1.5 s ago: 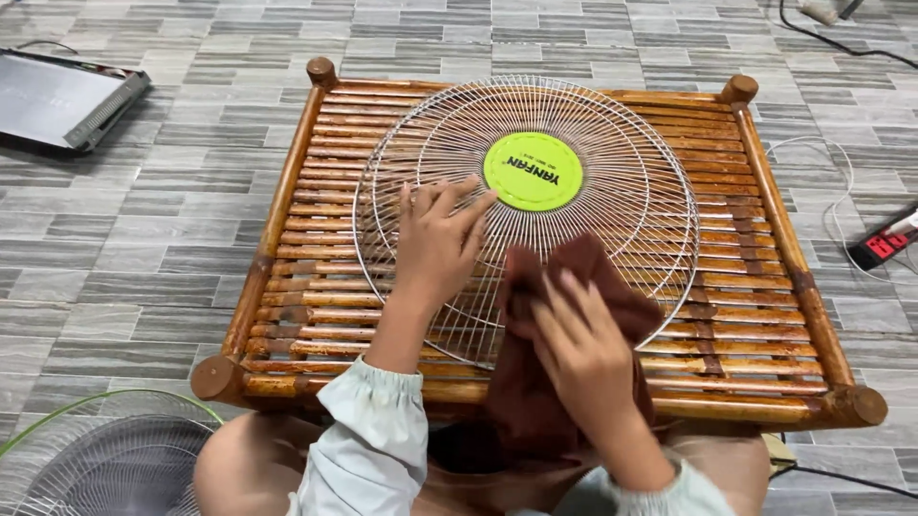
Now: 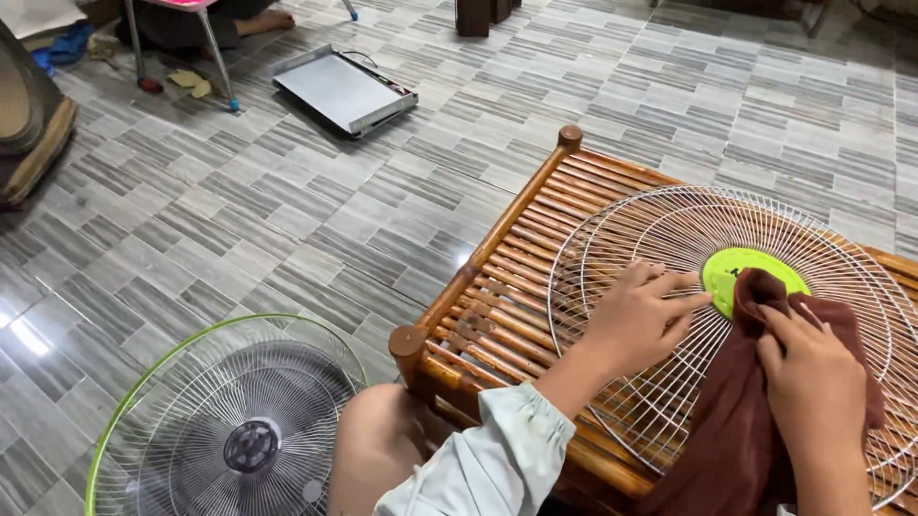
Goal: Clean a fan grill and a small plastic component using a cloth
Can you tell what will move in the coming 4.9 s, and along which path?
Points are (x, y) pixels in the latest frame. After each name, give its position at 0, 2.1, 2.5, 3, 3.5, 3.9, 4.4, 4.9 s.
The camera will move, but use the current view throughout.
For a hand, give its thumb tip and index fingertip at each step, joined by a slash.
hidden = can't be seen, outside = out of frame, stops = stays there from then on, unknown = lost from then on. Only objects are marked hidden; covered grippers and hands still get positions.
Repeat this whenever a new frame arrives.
white wire fan grill with green hub: (743, 322) (799, 354) (869, 375) (869, 375) (869, 375) (869, 375) (814, 333) (798, 328)
brown cloth: (753, 394) hidden outside outside outside outside (824, 492) (824, 511)
left hand: (687, 312)/(706, 297) (682, 332)/(707, 316) (752, 404)/(755, 348) (856, 476)/outside outside (751, 350)/(762, 306) (720, 342)/(708, 287) (720, 344)/(713, 296)

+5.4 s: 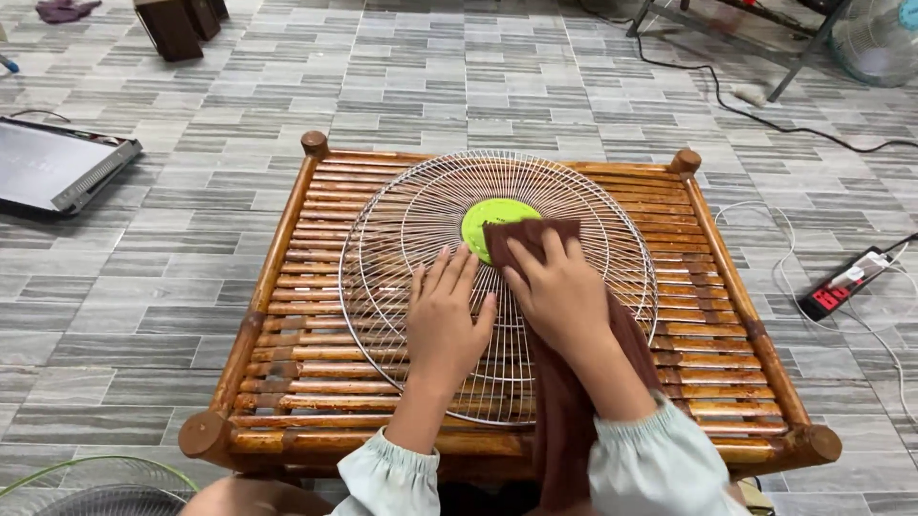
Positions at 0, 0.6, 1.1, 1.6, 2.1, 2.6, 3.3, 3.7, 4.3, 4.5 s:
white wire fan grill with green hub: (499, 268) (518, 286) (516, 286) (525, 282) (527, 283) (530, 282) (517, 284) (513, 291) (510, 294) (500, 289)
brown cloth: (571, 351) (598, 396) (608, 446) (548, 391) (571, 459) (533, 391) (544, 370) (589, 447) (583, 351) (595, 387)
left hand: (490, 294)/(474, 258) (493, 306)/(493, 274) (491, 296)/(490, 262) (492, 298)/(493, 265) (491, 296)/(493, 266) (486, 304)/(494, 275) (481, 304)/(491, 274) (479, 292)/(486, 267) stops
right hand: (508, 277)/(513, 246) (547, 313)/(552, 282) (578, 434)/(576, 388) (516, 273)/(523, 250) (537, 459)/(526, 416) (509, 293)/(510, 263) (516, 276)/(518, 254) (565, 440)/(548, 402) (579, 232)/(580, 221) (572, 290)/(562, 271)

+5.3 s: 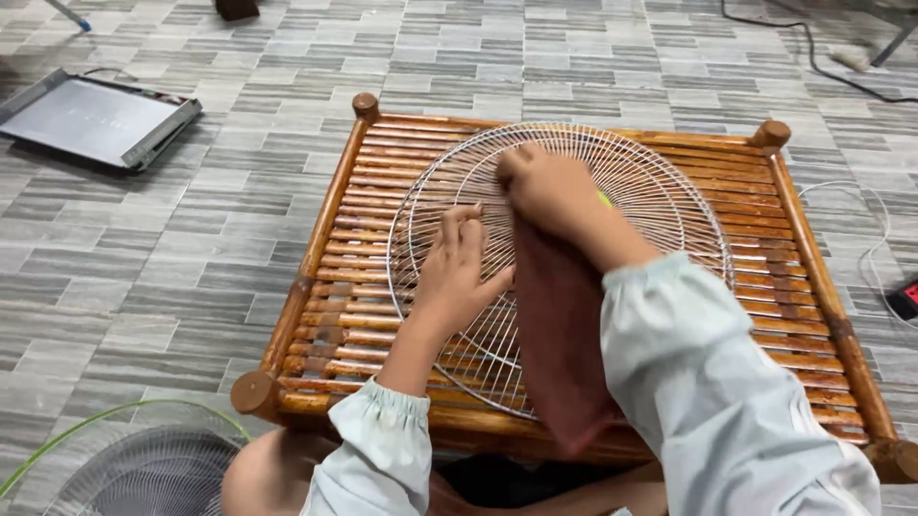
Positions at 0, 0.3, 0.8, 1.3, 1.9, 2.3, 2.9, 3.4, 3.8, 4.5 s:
brown cloth: (559, 315) (620, 309) (638, 374) (691, 425) (626, 358) (684, 367) (625, 326) (685, 306) (675, 303) (650, 286)
left hand: (515, 273)/(480, 253) (517, 269)/(478, 252) (513, 272)/(526, 251) (517, 263)/(532, 241) (517, 264)/(537, 243) (514, 270)/(532, 247) stops
right hand: (519, 188)/(511, 171) (619, 191)/(616, 172) (594, 278)/(601, 256) (691, 325)/(702, 317) (563, 224)/(568, 217) (720, 250)/(729, 248) (549, 210)/(558, 204) (711, 197)/(723, 197) (686, 200)/(710, 186) (629, 182)/(633, 157)

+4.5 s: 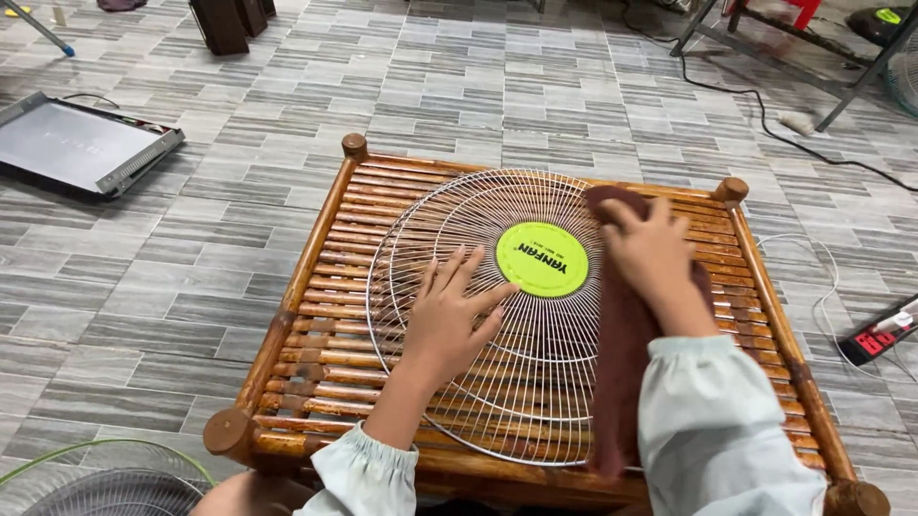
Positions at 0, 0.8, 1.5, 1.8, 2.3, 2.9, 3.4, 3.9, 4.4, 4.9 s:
white wire fan grill with green hub: (536, 298) (531, 313) (543, 305) (537, 311) (540, 317) (539, 322) (544, 313) (546, 313) (561, 310) (561, 310)
brown cloth: (628, 330) (606, 320) (622, 279) (609, 306) (618, 246) (619, 288) (622, 228) (642, 300) (694, 366) (694, 366)
left hand: (498, 312)/(515, 290) (499, 329)/(513, 307) (511, 326)/(518, 305) (508, 329)/(518, 307) (502, 335)/(518, 311) (508, 334)/(523, 313) (516, 330)/(527, 308) (513, 329)/(525, 305) (526, 339)/(532, 332) outside
right hand: (607, 231)/(609, 208) (551, 240)/(558, 219) (590, 210)/(595, 198) (559, 251)/(561, 234) (576, 175)/(580, 181) (533, 229)/(541, 218) (525, 172)/(529, 174) (542, 262)/(540, 238) (596, 422)/(597, 408) outside

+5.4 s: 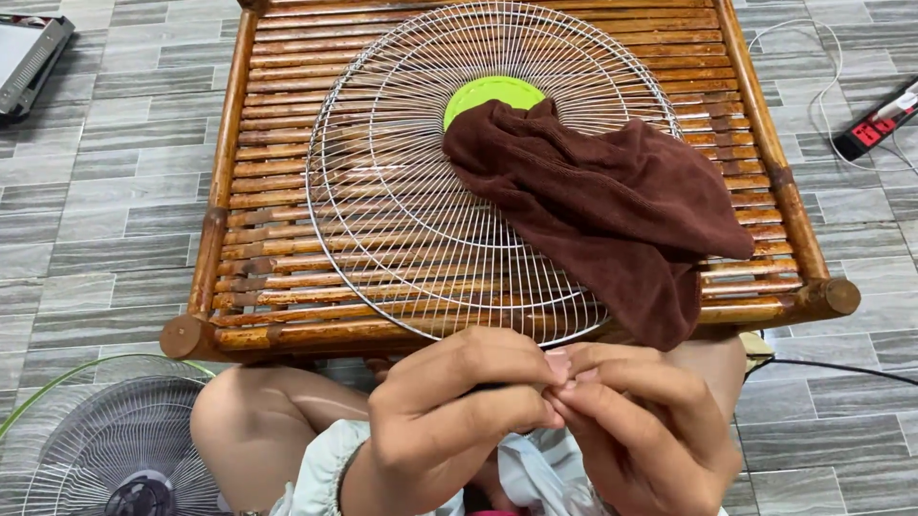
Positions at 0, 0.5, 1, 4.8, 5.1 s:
white wire fan grill with green hub: (495, 161) (495, 161) (463, 179) hidden hidden
brown cloth: (605, 204) (591, 188) (654, 249) (640, 237) (640, 237)
left hand: (557, 417)/(556, 410) (506, 394)/(530, 328) (474, 330)/(483, 294) unknown
right hand: (544, 391)/(563, 383) (515, 254)/(522, 165) (630, 302)/(644, 257) outside/(752, 515) outside

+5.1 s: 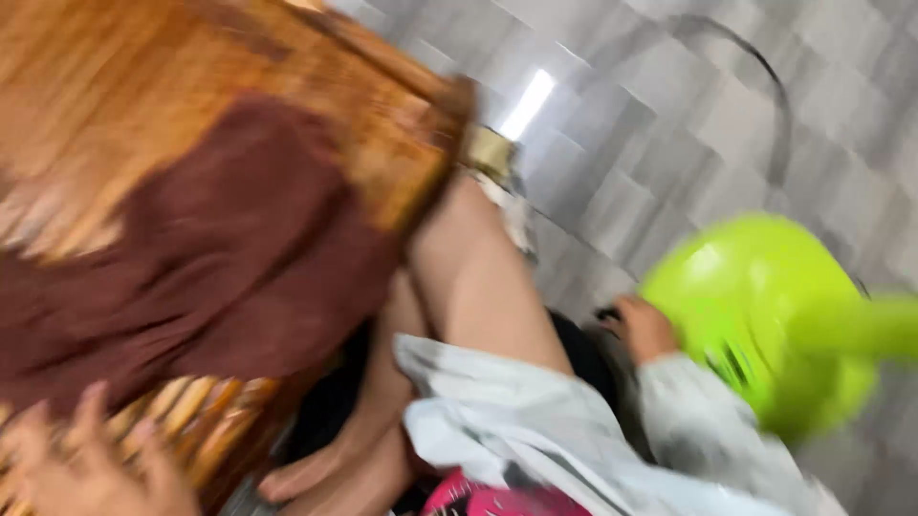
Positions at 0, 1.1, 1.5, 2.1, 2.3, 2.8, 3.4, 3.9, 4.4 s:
brown cloth: (215, 272) (195, 230) (172, 233) (167, 269) (175, 284) (228, 245) (193, 237) (171, 286) (182, 290)
black plastic ring nut: (608, 315) outside outside outside outside outside outside outside outside
left hand: (156, 427)/(101, 389) outside outside outside outside outside outside outside outside
right hand: (608, 324)/(616, 311) outside outside outside outside (87, 298)/(51, 294) (16, 255)/outside (17, 367)/outside (59, 351)/(16, 344)

